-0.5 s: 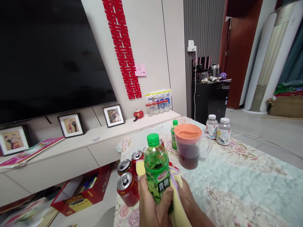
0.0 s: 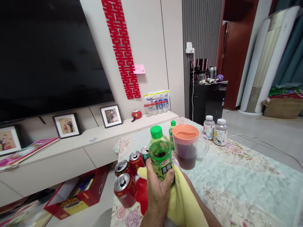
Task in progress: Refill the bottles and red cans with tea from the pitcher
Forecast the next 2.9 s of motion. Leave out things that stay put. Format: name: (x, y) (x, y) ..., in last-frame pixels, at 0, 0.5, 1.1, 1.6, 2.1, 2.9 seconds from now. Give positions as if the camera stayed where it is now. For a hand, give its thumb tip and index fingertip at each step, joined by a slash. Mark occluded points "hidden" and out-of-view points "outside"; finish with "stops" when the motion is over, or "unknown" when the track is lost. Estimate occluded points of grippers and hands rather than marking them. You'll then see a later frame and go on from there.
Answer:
green plastic bottle with dark tea: (161, 156) (158, 161) (178, 168) (162, 165) (156, 168) (171, 168)
yellow towel with purple trim: (181, 200) (186, 201) (193, 191) (182, 200) (184, 194) (186, 185)
left hand: (170, 166)/(155, 155) (168, 170)/(154, 160) (183, 181)/(170, 167) (168, 179)/(154, 166) (170, 176)/(153, 169) (171, 179)/(162, 166)

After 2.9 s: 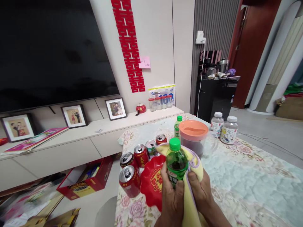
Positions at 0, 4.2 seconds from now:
yellow towel with purple trim: (193, 182) (189, 200)
right hand: (189, 169)/(183, 154) (177, 163)/(172, 170)

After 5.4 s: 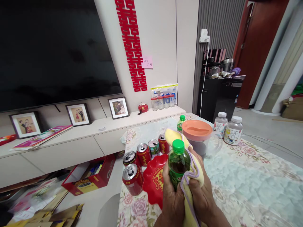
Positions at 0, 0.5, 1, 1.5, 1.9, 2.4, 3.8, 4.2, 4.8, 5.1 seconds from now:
green plastic bottle with dark tea: (179, 166) (165, 164) (159, 166) (159, 160) (156, 160) (164, 162) (181, 173) (232, 149) (273, 146) (258, 143)
yellow towel with purple trim: (192, 177) (184, 194) (187, 201) (185, 203) (184, 204) (198, 193) (211, 196) stops
left hand: (178, 175)/(164, 161) (168, 175)/(149, 162) (166, 178)/(149, 162) (162, 171)/(150, 158) (159, 170)/(145, 156) (165, 170)/(153, 157) unknown
right hand: (191, 176)/(189, 149) (181, 166)/(170, 154) (178, 162)/(164, 171) (173, 179)/(162, 171) (171, 189)/(163, 180) (190, 166)/(192, 169) (181, 192)/(176, 164) (223, 172)/(221, 156) (259, 150)/(269, 151) (248, 148)/(257, 146)

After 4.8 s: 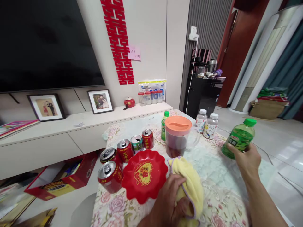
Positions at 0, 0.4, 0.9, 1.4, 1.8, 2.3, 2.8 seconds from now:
green plastic bottle with dark tea: (239, 139) (229, 137) (227, 135) (211, 134) (199, 126) (198, 124) (197, 122)
left hand: (188, 204)/(187, 181) (188, 206)/(187, 183) (190, 207)/(188, 186) (190, 208)/(189, 188) (192, 209)/(189, 189) (195, 207)/(190, 192) (196, 210)/(190, 191)
right hand: (228, 143)/(236, 143) (221, 141)/(228, 140) (219, 140)/(225, 138) (204, 143)/(209, 141) (195, 135)/(199, 132) unknown

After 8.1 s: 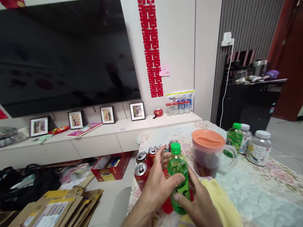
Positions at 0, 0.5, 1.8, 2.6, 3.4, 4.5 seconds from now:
green plastic bottle: (178, 179) (175, 174) (170, 169) (176, 170) (180, 170) (184, 170)
clear pitcher with orange lid: (207, 153) (207, 153) (207, 153) (206, 152) hidden (194, 156)
green bottle cap: (176, 148) (184, 164) (237, 191) (233, 192) hidden hidden
left hand: (182, 175)/(166, 147) (177, 183)/(170, 160) (179, 171)/(167, 158) (179, 178)/(167, 163) (177, 180)/(166, 163) (178, 180)/(168, 162)
right hand: (175, 190)/(180, 162) (194, 187)/(191, 167) (237, 192)/(233, 189) (228, 152)/(228, 157) unknown

